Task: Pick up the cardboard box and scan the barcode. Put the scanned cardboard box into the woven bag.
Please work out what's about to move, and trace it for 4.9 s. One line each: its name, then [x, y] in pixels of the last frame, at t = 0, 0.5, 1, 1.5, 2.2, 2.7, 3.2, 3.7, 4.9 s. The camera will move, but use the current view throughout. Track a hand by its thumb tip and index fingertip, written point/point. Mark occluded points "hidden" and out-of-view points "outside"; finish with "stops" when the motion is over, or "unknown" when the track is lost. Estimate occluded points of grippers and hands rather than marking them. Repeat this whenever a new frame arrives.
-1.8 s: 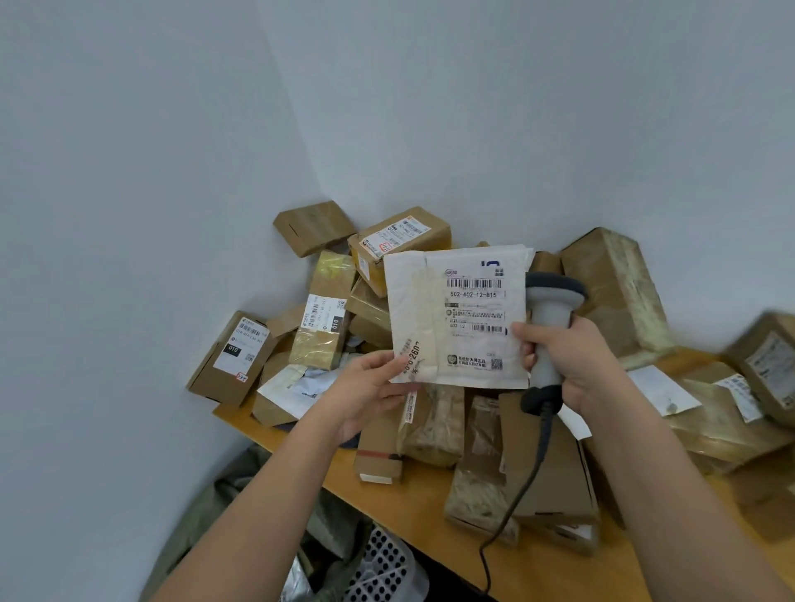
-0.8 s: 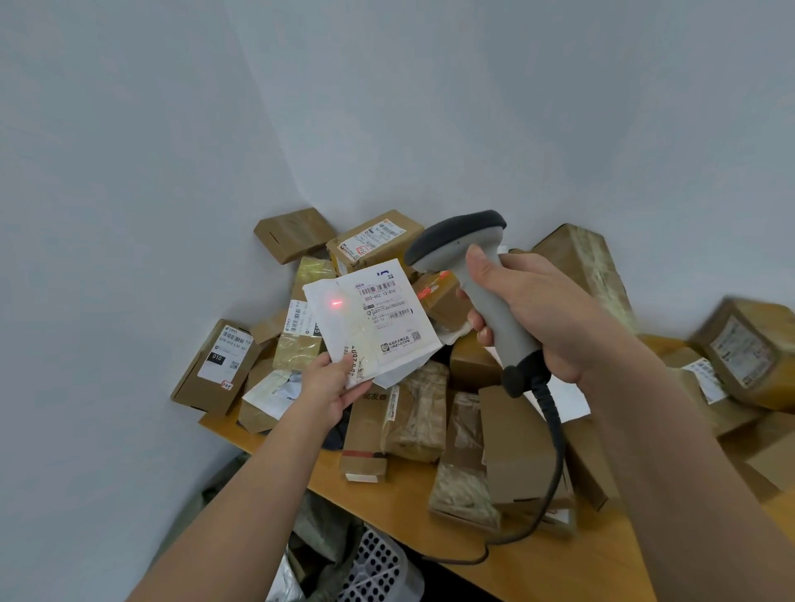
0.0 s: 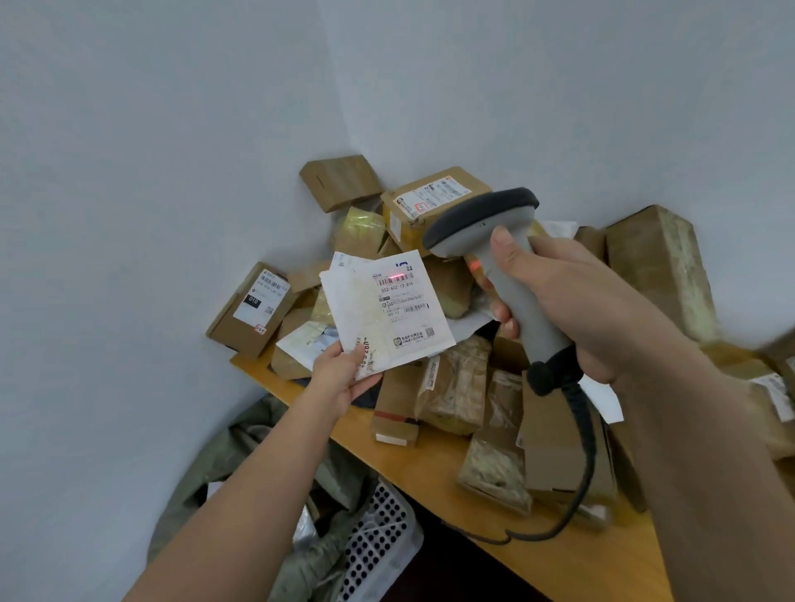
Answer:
gray barcode scanner: [506, 258] [309, 346] [358, 354] [469, 324] [448, 322] [412, 320] [444, 305] [423, 287] [447, 266]
white mailer with blue logo: [386, 313] [246, 451] [266, 496] [270, 509] stops
white mailer with yellow logo: [304, 344] [304, 344] [304, 344] [315, 346] [308, 367] [327, 371] [345, 319] [325, 310] [364, 361]
left hand: [364, 348]/[363, 340] [220, 483]/[218, 478] [250, 480]/[221, 508] [336, 369]/[337, 377] [285, 394]/[290, 363] [265, 374]/[260, 359] [261, 295]/[304, 310] [305, 350]/[306, 330] [330, 381]/[341, 365]
right hand: [484, 223]/[475, 268] [276, 339]/[291, 346] [333, 345]/[343, 356] [443, 311]/[450, 320] [422, 310]/[428, 321] [374, 321]/[392, 321] [400, 317]/[426, 316] [397, 288]/[412, 287] [406, 294]/[433, 263]

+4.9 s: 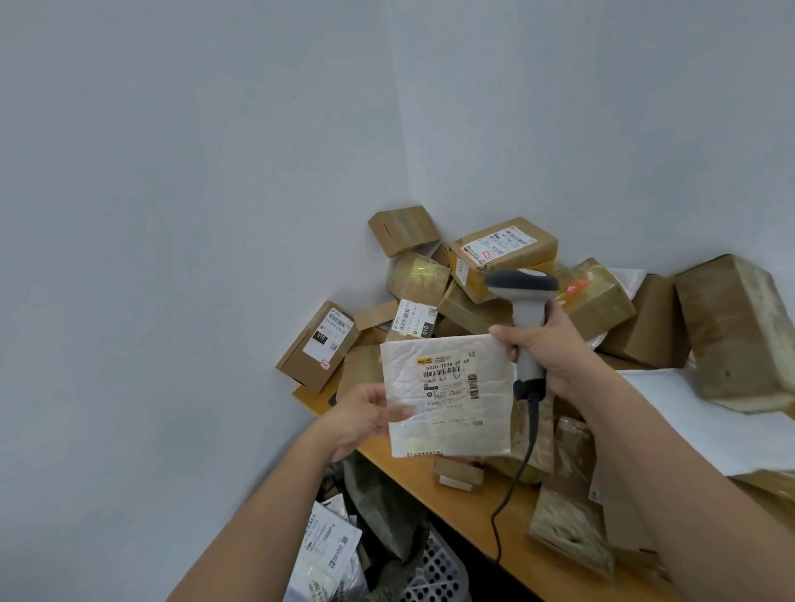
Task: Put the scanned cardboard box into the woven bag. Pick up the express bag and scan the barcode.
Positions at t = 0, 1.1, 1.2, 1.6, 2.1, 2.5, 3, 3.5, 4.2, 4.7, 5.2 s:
gray barcode scanner: [528, 309] [473, 284] [479, 282] [487, 277] [434, 301] [317, 356] [278, 419] [334, 419] [474, 338] [501, 332] [481, 329]
white mailer with yellow logo: [448, 396] [389, 350] [390, 350] [390, 354] [366, 376] [305, 423] [281, 489] [324, 542] [340, 536] stops
pale gray plastic express bag: [400, 379] [400, 379] [400, 379] [400, 379] [400, 379] [400, 379] [400, 379] [400, 379] [400, 379] [434, 352] [396, 357]
left hand: [413, 415]/[421, 400] [368, 366]/[365, 357] [368, 368]/[365, 359] [370, 373]/[365, 365] [349, 393]/[346, 383] [285, 444]/[288, 436] [258, 509]/[262, 501] [269, 527]/[264, 538] [402, 376]/[377, 363] [405, 363]/[408, 368] [375, 376]/[381, 372]
right hand: [489, 333]/[512, 306] [454, 254]/[454, 286] [458, 252]/[459, 287] [467, 243]/[465, 280] [408, 274]/[417, 305] [295, 333]/[308, 365] [262, 400]/[269, 427] [314, 413]/[320, 421] [451, 326]/[455, 336] [482, 322]/[484, 332] [461, 317]/[465, 330]

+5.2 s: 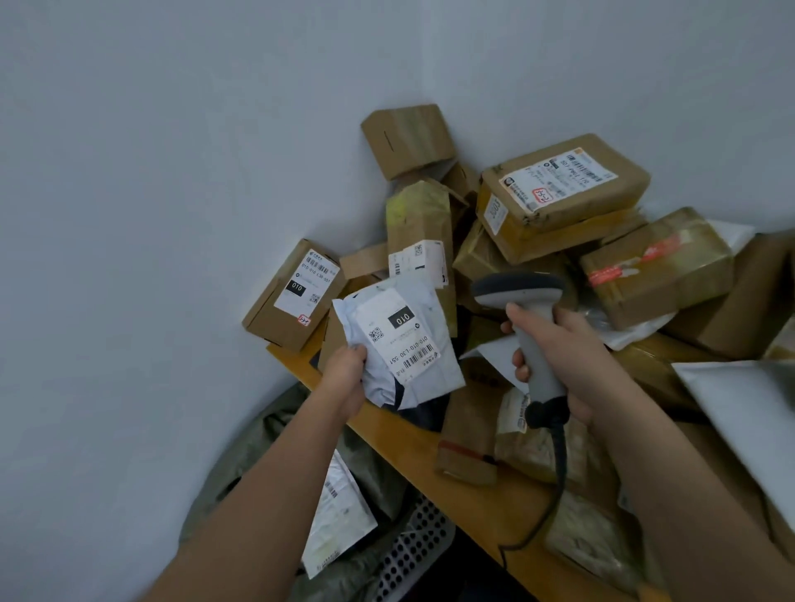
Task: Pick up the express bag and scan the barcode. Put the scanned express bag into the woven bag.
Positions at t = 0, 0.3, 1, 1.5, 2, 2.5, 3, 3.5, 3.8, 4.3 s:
gray barcode scanner: [532, 323] [506, 335] [475, 252] [428, 245] [364, 240] [355, 226] [349, 296] [349, 433] [375, 423] [493, 321]
pale gray plastic express bag: [399, 340] [390, 341] [326, 328] [285, 365] [227, 301] [214, 316] [222, 369] [250, 523] [245, 521] outside
left hand: [368, 353]/[376, 350] [362, 345]/[373, 338] [337, 324]/[292, 275] [342, 334]/[348, 329] [287, 322]/[293, 301] [282, 330]/[286, 305] [269, 380]/[273, 365] [258, 541]/[259, 535] [263, 506]/[256, 516] [396, 339]/[365, 323]
right hand: [504, 302]/[505, 318] [478, 317]/[479, 330] [432, 283]/[480, 219] [392, 267]/[421, 235] [347, 222]/[347, 254] [329, 197]/[330, 245] [308, 271]/[328, 313] [324, 422]/[329, 432] [350, 416]/[353, 421] [465, 309]/[467, 315]

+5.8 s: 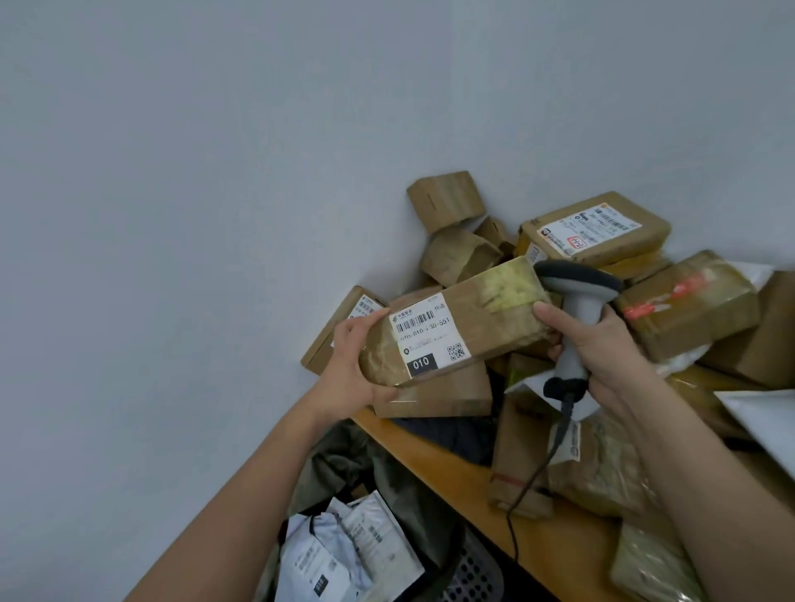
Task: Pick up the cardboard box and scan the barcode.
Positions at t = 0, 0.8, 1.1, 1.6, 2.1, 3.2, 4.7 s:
gray barcode scanner: [580, 307] [524, 297] [505, 286] [534, 273] [447, 329] [461, 397] [559, 332]
long yellow-taped cardboard box: [455, 323] [405, 320] [397, 314] [396, 319] [336, 385] [328, 527] [338, 525]
flat cardboard box with red-edged sticker: [434, 389] [434, 389] [434, 389] [434, 389] [434, 389] [434, 389] [433, 370]
left hand: [405, 393]/[386, 307] [368, 356]/[354, 352] [367, 346]/[351, 348] [369, 349]/[356, 352] [277, 401]/[281, 412] [332, 479]/[329, 483] [405, 402]/[414, 361]
right hand: [535, 303]/[555, 295] [505, 288]/[496, 299] [488, 270]/[478, 298] [514, 249]/[499, 291] [425, 310]/[420, 347] [446, 376]/[440, 398] [547, 312]/[537, 324]

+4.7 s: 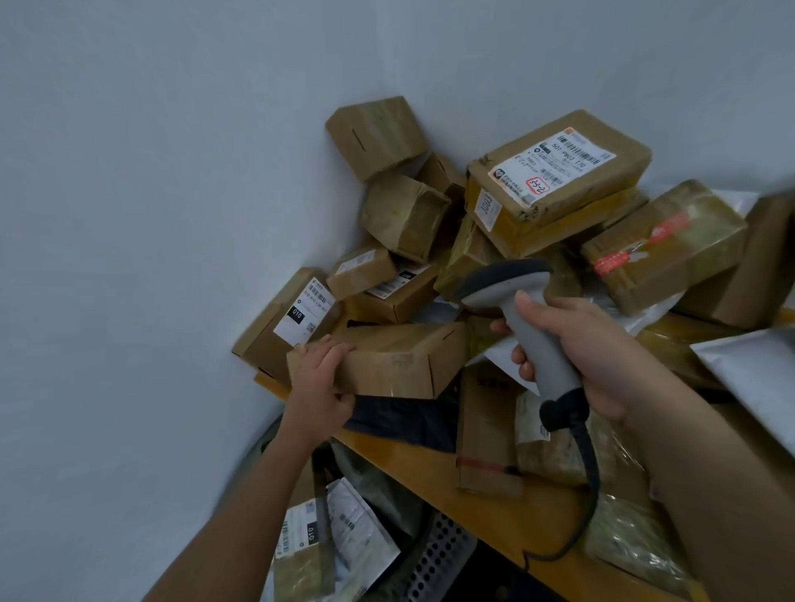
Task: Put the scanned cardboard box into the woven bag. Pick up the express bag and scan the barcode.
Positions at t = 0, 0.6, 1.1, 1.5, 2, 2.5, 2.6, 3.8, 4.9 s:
gray barcode scanner: [523, 314] [519, 299] [523, 289] [525, 276] [521, 227] [509, 239] [482, 252] [310, 353] [318, 516]
flat cardboard box with red-edged sticker: [378, 359] [328, 293] [335, 274] [349, 243] [386, 316] [361, 323] [353, 315] [257, 423] [268, 552]
green woven bag: [344, 528] [344, 528] [344, 528] [344, 528] [344, 528] [344, 528] [344, 528] [344, 528] [290, 567]
left hand: [348, 401]/[355, 349] [317, 332]/[302, 317] [333, 318]/[335, 312] [388, 320]/[388, 304] [344, 370]/[252, 270] [339, 361]/[319, 361] [341, 351]/[327, 356] [240, 469]/[238, 481] outside
right hand: [507, 290]/[494, 304] [499, 279]/[490, 296] [467, 272]/[508, 277] [439, 278]/[518, 264] [461, 319]/[507, 181] [474, 245]/[477, 247] [456, 247]/[450, 268] [270, 331]/[288, 372] [289, 537]/[322, 507]

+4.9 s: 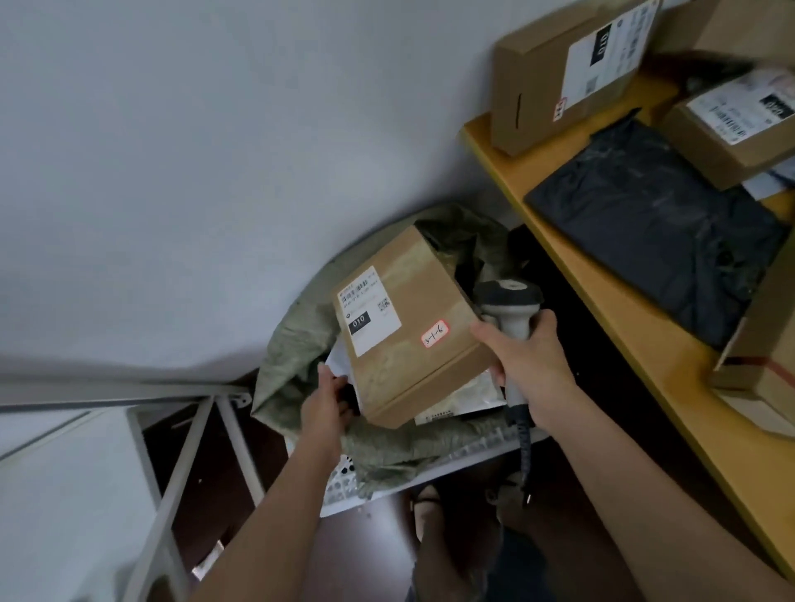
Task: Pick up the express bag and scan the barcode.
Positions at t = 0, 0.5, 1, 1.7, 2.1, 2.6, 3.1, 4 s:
gray barcode scanner: [512, 320] [533, 340] [434, 323] [585, 317] outside outside outside outside
flat cardboard box with red-edged sticker: [410, 325] [425, 371] [364, 334] [382, 370] stops
green woven bag: [385, 354] [387, 353] [400, 353] [414, 345] stops
left hand: [329, 361]/[357, 385] [303, 405]/[297, 400] [300, 431]/[249, 364] [348, 428]/[293, 381] [392, 392]/[364, 396] [765, 315]/[772, 291] outside outside
right hand: [473, 322]/[509, 314] [497, 348]/[521, 331] [394, 328]/[455, 301] [554, 317]/[575, 314] outside outside outside outside

